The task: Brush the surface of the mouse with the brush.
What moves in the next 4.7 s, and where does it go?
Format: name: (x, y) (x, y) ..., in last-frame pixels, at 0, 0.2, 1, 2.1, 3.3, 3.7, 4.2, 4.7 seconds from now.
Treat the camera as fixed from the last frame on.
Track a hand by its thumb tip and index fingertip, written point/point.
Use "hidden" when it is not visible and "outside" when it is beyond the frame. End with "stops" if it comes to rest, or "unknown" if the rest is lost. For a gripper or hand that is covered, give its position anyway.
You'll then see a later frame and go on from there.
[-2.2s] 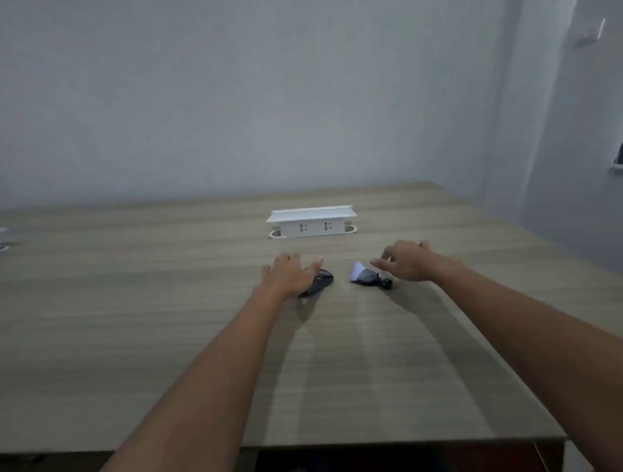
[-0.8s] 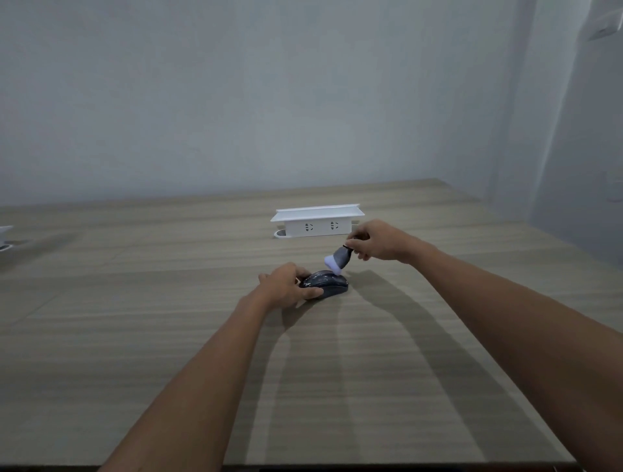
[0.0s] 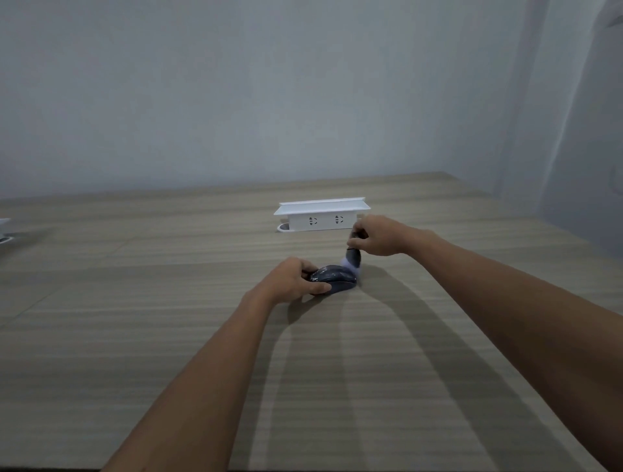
small black brush with pale bristles: (353, 254) (336, 249) (359, 258) (353, 257) (340, 254) (335, 256) (358, 258) (363, 261)
right hand: (349, 240)/(354, 244) (332, 234)/(338, 240) (351, 245)/(357, 250) (345, 244)/(355, 249) (342, 239)/(350, 248) (339, 240)/(345, 249) (361, 244)/(365, 254) (363, 245)/(366, 255)

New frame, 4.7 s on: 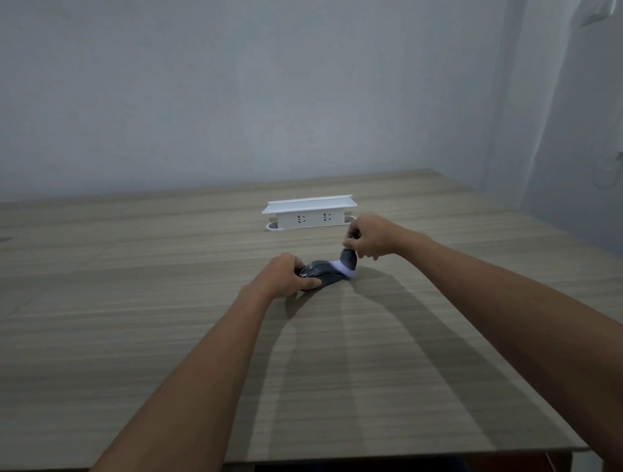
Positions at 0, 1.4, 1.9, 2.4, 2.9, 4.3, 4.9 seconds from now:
small black brush with pale bristles: (349, 256) (345, 251) (330, 247) (333, 249) (345, 253) (348, 258) (342, 259)
left hand: (319, 280)/(308, 283) (319, 280)/(308, 281) (318, 279)/(307, 282) (317, 279)/(307, 280) (317, 279)/(307, 280) (320, 277)/(304, 282) (311, 266)/(306, 279)
right hand: (349, 240)/(352, 250) (345, 236)/(349, 244) (334, 233)/(335, 237) (335, 233)/(340, 240) (346, 237)/(349, 246) (348, 242)/(351, 248) (345, 242)/(348, 256)

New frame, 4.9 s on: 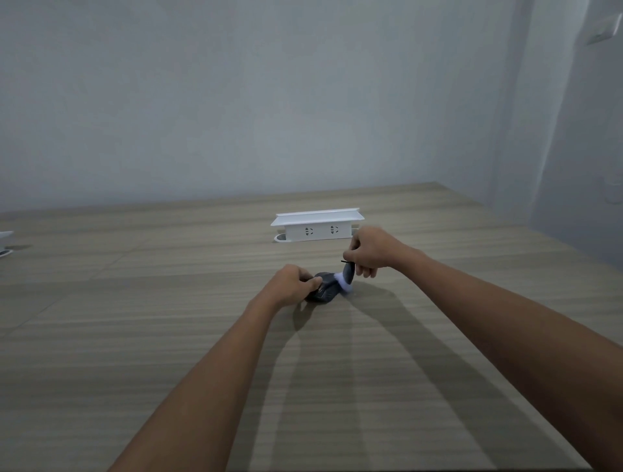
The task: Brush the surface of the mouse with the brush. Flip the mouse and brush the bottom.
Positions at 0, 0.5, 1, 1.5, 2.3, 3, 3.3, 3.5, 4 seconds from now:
black computer mouse: (323, 287) (327, 290) (325, 289) (333, 292) stops
small black brush with pale bristles: (349, 272) (341, 264) (364, 261) (357, 263) (342, 265) (345, 265) (347, 265) (337, 267) (350, 266)
left hand: (318, 278)/(313, 291) (308, 286)/(311, 293) (303, 297)/(321, 262) (323, 300)/(328, 274) (331, 304)/(322, 289) (332, 305)/(322, 290) (334, 304)/(320, 292) stops
right hand: (352, 255)/(355, 269) (343, 252)/(346, 256) (367, 247)/(370, 252) (359, 247)/(363, 254) (337, 253)/(343, 258) (341, 252)/(345, 260) (343, 253)/(349, 261) (336, 255)/(339, 263) (349, 254)/(350, 262)

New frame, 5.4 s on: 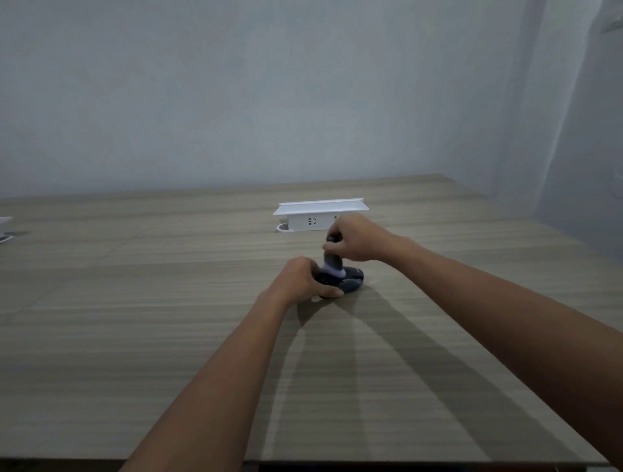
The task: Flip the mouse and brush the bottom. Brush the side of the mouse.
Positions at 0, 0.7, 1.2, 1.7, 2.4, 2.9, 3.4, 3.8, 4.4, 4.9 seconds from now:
small black brush with pale bristles: (333, 258) (361, 256) (359, 255) (365, 269) (355, 270) (353, 269) (365, 268) (363, 267) (355, 277) (357, 275)
left hand: (343, 294)/(324, 288) (343, 293)/(324, 288) (333, 271)/(330, 269) (333, 271)/(334, 262) (328, 267)/(332, 261) stops
right hand: (330, 244)/(346, 250) (362, 243)/(376, 252) (364, 251)/(370, 260) (368, 263)/(376, 277) (366, 266)/(370, 278) (366, 264)/(374, 277) (369, 272)/(372, 281) (370, 268)/(371, 277) (365, 273)/(362, 284) (368, 270)/(366, 280)

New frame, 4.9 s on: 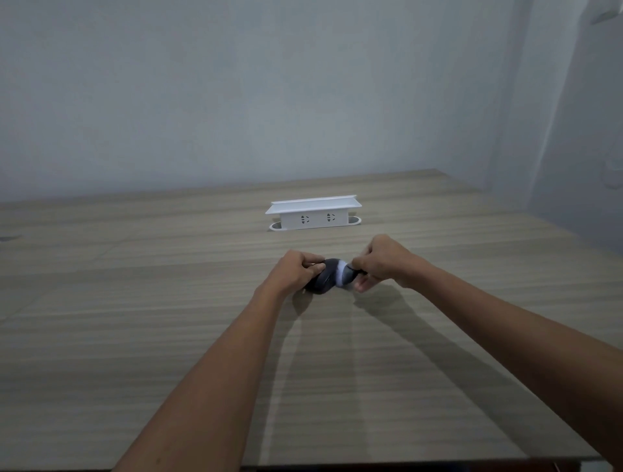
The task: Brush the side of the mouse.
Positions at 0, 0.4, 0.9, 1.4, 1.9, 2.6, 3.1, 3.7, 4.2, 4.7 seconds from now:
black computer mouse: (323, 275) (325, 275) (324, 275) (328, 275) (335, 280) (336, 283) (328, 280) stops
small black brush with pale bristles: (349, 273) (355, 266) (355, 266) (359, 252) (370, 252) (359, 261) (353, 269) stops
left hand: (321, 266)/(322, 259) (321, 266)/(323, 258) (321, 267)/(323, 259) (338, 271)/(327, 263) (334, 290)/(335, 266) (323, 271)/(316, 273) (327, 267)/(322, 268) (322, 268)/(328, 266) (324, 266)/(328, 266) (323, 266)/(324, 261)
right hand: (360, 268)/(359, 278) (368, 261)/(365, 268) (363, 261)/(364, 267) (371, 246)/(368, 258) (382, 244)/(380, 254) (372, 251)/(370, 261) (363, 255)/(363, 268) (362, 265)/(364, 277) (366, 269)/(366, 274) (360, 268)/(362, 271)

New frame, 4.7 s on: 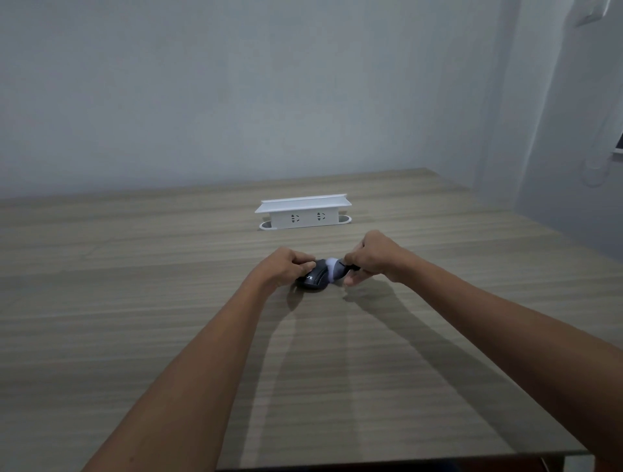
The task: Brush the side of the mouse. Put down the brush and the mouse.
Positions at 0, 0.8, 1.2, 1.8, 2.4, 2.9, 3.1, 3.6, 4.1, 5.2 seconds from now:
small black brush with pale bristles: (340, 269) (339, 262) (332, 266) (328, 263) (339, 265) (341, 266) (332, 278) (332, 280) (338, 268) (355, 269)
left hand: (312, 265)/(313, 260) (307, 267)/(311, 262) (307, 266)/(312, 262) (304, 267)/(315, 263) (306, 265)/(311, 260) (309, 265)/(312, 261) (309, 265)/(311, 261) (309, 265)/(312, 263) (309, 263)/(312, 260) (324, 277)/(316, 272)
right hand: (348, 267)/(350, 270) (347, 263)/(342, 267) (339, 258)/(341, 260) (333, 248)/(336, 255) (348, 255)/(345, 269) (351, 256)/(351, 262) (344, 273)/(339, 285) (343, 274)/(344, 287) (349, 258)/(344, 271) (358, 279)/(365, 276)

